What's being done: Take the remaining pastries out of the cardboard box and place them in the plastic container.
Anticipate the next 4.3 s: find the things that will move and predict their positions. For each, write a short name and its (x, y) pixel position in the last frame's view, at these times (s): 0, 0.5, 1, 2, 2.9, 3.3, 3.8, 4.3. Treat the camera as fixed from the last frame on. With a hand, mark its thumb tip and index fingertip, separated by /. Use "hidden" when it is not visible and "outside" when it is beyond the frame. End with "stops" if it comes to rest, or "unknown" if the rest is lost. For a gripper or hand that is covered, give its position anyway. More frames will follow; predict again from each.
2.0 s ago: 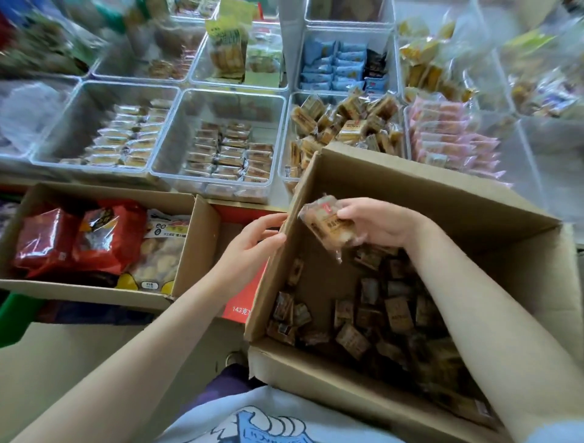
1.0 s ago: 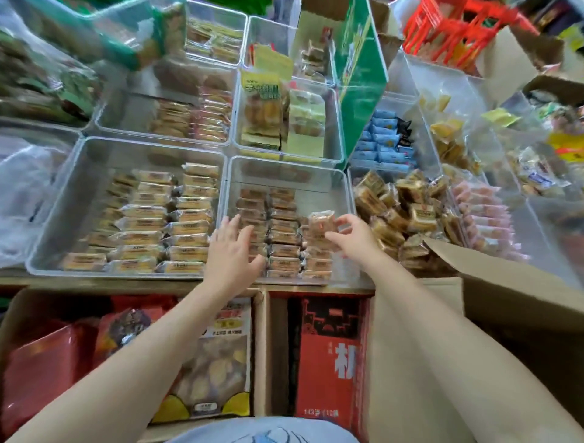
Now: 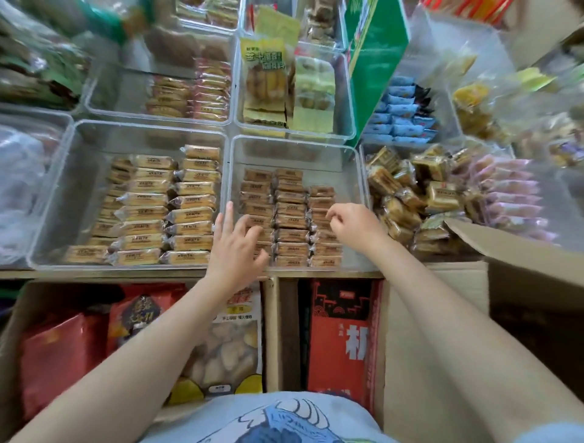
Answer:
large cardboard box: (493, 347) (493, 347) (500, 353) (492, 346) (491, 335) stops
wrapped brown pastry: hidden hidden hidden (457, 394) (348, 345) (325, 236) (320, 171) (314, 183)
left hand: (266, 248)/(258, 231) (430, 388)/(428, 344) (508, 423)/(485, 375) (523, 442)/(492, 384) (348, 306)/(334, 313) (266, 228)/(250, 201) (265, 243)/(253, 216) (265, 246)/(255, 223)
right hand: (336, 216)/(327, 215) (544, 322)/(529, 335) (439, 364)/(430, 355) (471, 381)/(450, 377) (349, 326)/(330, 309) (323, 230)/(321, 233) (330, 171)/(326, 164) (311, 191)/(322, 174)

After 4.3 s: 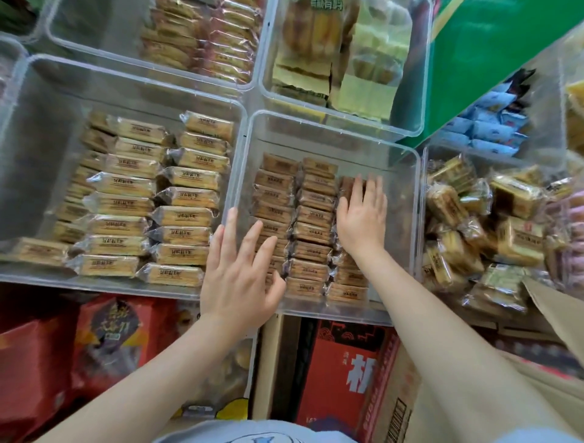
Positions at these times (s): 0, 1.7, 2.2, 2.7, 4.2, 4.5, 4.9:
large cardboard box: (502, 393) (491, 368) (479, 365) (495, 371) stops
wrapped yellow pastry: hidden hidden outside outside (147, 110) (150, 114) (157, 112)
left hand: (274, 273)/(266, 238) outside outside outside (90, 117)/(128, 130) (96, 116)/(145, 131) (90, 154)/(92, 123)
right hand: (344, 197)/(361, 175) (412, 436)/(406, 409) outside outside (145, 115)/(143, 86) (150, 137)/(145, 100) (136, 200)/(146, 208)

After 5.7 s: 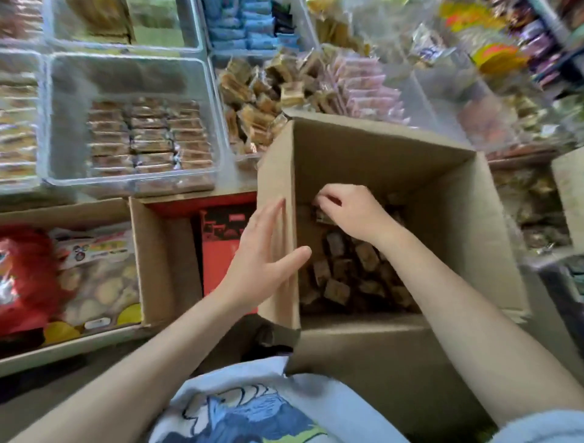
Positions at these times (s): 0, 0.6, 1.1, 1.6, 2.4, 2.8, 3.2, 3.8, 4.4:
large cardboard box: (392, 237) (367, 233) (366, 230) (363, 218) (363, 218) (363, 218) hidden hidden hidden
wrapped yellow pastry: hidden hidden hidden (323, 182) outside outside outside outside outside
left hand: (308, 246)/(287, 194) (305, 244)/(282, 204) (306, 247)/(288, 203) (320, 189)/(319, 159) outside outside outside outside outside
right hand: (321, 197)/(314, 204) (278, 299)/(271, 281) (304, 283)/(297, 276) (316, 162)/(292, 178) outside outside outside outside outside

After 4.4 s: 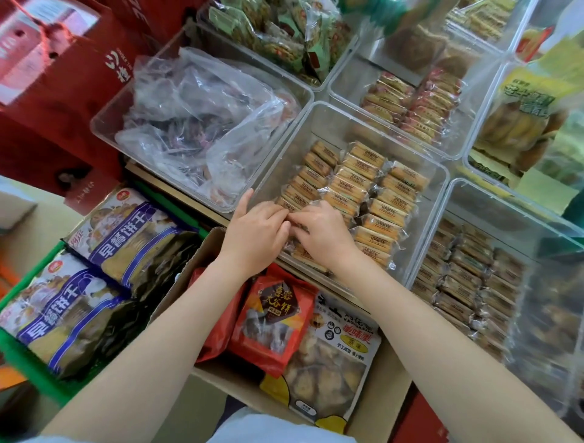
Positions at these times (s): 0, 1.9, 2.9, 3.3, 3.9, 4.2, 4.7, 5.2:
wrapped yellow pastry: hidden hidden (378, 358) (298, 184) (285, 204) stops
left hand: (284, 221)/(281, 217) outside (372, 353)/(370, 312) (264, 245)/(265, 207) (268, 246)/(263, 203) (277, 244)/(271, 205) outside outside
right hand: (292, 224)/(288, 220) outside (394, 377)/(399, 355) (307, 204)/(315, 186) (292, 215)/(290, 195) (312, 236)/(316, 205) outside outside

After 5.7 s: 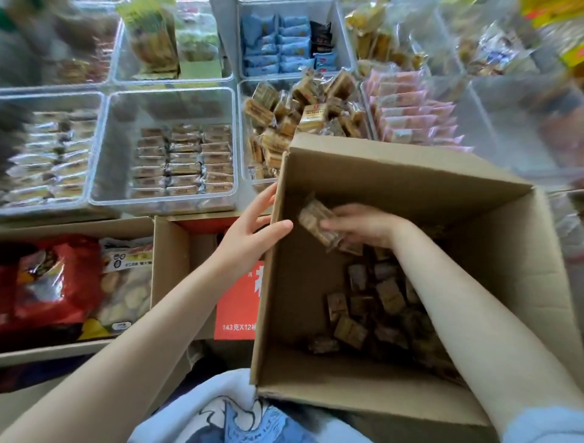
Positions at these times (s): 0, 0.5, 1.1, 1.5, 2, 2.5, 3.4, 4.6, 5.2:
large cardboard box: (411, 283) (399, 240) (399, 240) (399, 240) (399, 240) (399, 240) (403, 262) (410, 263) (410, 263)
wrapped yellow pastry: (320, 224) (152, 201) outside outside outside outside stops
wrapped brown pastry: hidden hidden hidden hidden hidden hidden (342, 310) (164, 231) (137, 170)
left hand: (292, 221)/(284, 179) (121, 219)/(129, 190) outside outside outside outside (305, 284)/(311, 246) (110, 216)/(122, 193) (93, 199)/(88, 174)
right hand: (317, 226)/(317, 226) (159, 192)/(147, 216) outside outside outside outside/(5, 193) (345, 321)/(337, 308) (154, 224)/(174, 219) (128, 173)/(126, 161)

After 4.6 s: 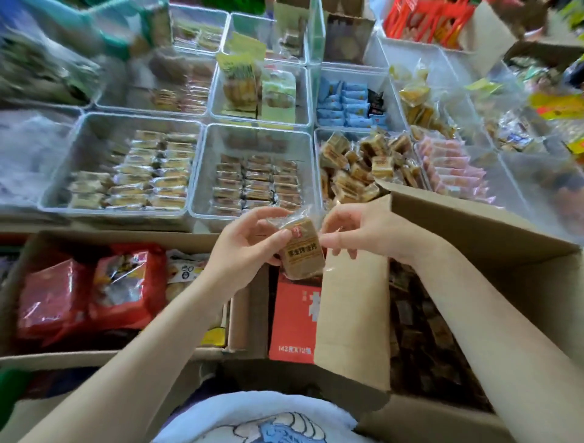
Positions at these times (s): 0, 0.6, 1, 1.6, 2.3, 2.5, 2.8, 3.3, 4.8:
large cardboard box: (452, 311) (452, 311) (452, 311) (452, 311) (456, 306) (450, 303) (451, 312) (446, 300) (446, 300)
wrapped brown pastry: (300, 247) (235, 191) (217, 213) stops
wrapped brown pastry: hidden hidden hidden hidden hidden (372, 362) (385, 306) (344, 204) (221, 202)
left hand: (295, 229)/(288, 212) (200, 211)/(192, 189) (200, 224)/(193, 197) (265, 256)/(275, 245) (388, 293)/(393, 257) (387, 292)/(394, 257) (397, 297)/(393, 259) (311, 234)/(312, 212) (208, 227)/(202, 201)
right hand: (316, 240)/(320, 237) (237, 194)/(239, 183) (211, 211)/(212, 213) (312, 211)/(308, 212) (378, 342)/(377, 340) (370, 371)/(368, 357) (392, 301)/(387, 316) (358, 192)/(338, 205) (228, 192)/(229, 189)

